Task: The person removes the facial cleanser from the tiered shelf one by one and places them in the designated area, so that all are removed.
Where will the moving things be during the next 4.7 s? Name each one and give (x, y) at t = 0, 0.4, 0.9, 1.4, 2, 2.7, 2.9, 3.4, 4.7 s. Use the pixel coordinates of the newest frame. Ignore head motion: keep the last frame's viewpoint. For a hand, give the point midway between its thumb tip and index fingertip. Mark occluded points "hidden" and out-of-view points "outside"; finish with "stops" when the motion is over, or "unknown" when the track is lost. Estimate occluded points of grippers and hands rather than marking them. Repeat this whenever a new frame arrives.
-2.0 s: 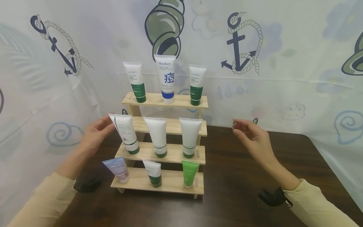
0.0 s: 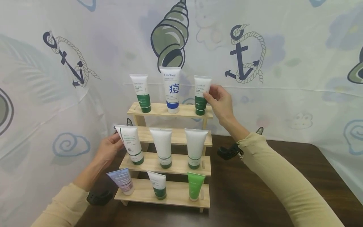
small white and dark green cleanser tube: (201, 96) (210, 96) (239, 109) (241, 138) (235, 153) (235, 160) (235, 160) stops
right hand: (201, 91) (209, 91) (238, 105) (239, 134) (233, 148) (233, 155) (233, 155) (233, 156) (236, 157)

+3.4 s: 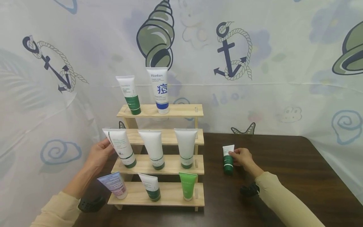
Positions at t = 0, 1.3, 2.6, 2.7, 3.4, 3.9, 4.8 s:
right hand: (226, 154) (229, 154) (209, 100) (202, 95) (174, 84) (162, 81) (156, 82)

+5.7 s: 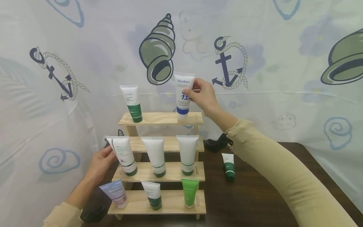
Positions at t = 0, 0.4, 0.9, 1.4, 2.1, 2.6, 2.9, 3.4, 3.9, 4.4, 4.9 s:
white and blue Hankey cleanser tube: (183, 96) (220, 99) (251, 134) (252, 165) (248, 168) (247, 167) (248, 167) (250, 167) (246, 164) stops
right hand: (181, 88) (216, 92) (246, 125) (247, 155) (243, 159) (242, 159) (244, 160) (246, 160) (248, 139) (228, 111) (200, 92)

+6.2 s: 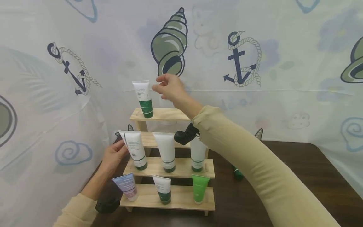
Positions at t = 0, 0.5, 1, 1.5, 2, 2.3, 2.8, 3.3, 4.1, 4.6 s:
white and dark green cleanser tube: (144, 99) (144, 99) (144, 99) (145, 99) (147, 98) (151, 96) (164, 90) (198, 87) (248, 113) (273, 137)
right hand: (150, 84) (145, 85) (142, 86) (143, 87) (145, 86) (150, 83) (165, 77) (202, 74) (253, 102) (276, 125)

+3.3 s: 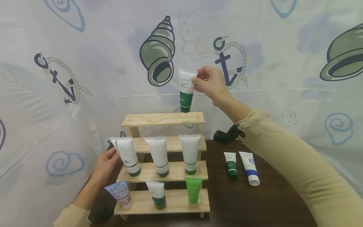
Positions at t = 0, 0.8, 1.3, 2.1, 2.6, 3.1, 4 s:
white and dark green cleanser tube: (187, 91) (237, 114) (262, 135) (266, 160) (264, 163) stops
right hand: (189, 78) (240, 103) (264, 124) (265, 149) (262, 152) (261, 153) (263, 155)

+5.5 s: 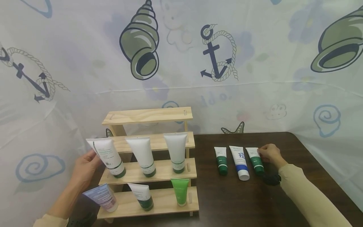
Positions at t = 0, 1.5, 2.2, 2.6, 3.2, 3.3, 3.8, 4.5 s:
white cleanser tube with thin green stripe and green cap: (177, 152) (177, 152) (177, 152) (177, 152) (177, 152) (177, 152) (177, 152) (187, 147)
right hand: (256, 152) (209, 128) (183, 137) (177, 140) (175, 142) (175, 142) (175, 142) (187, 137)

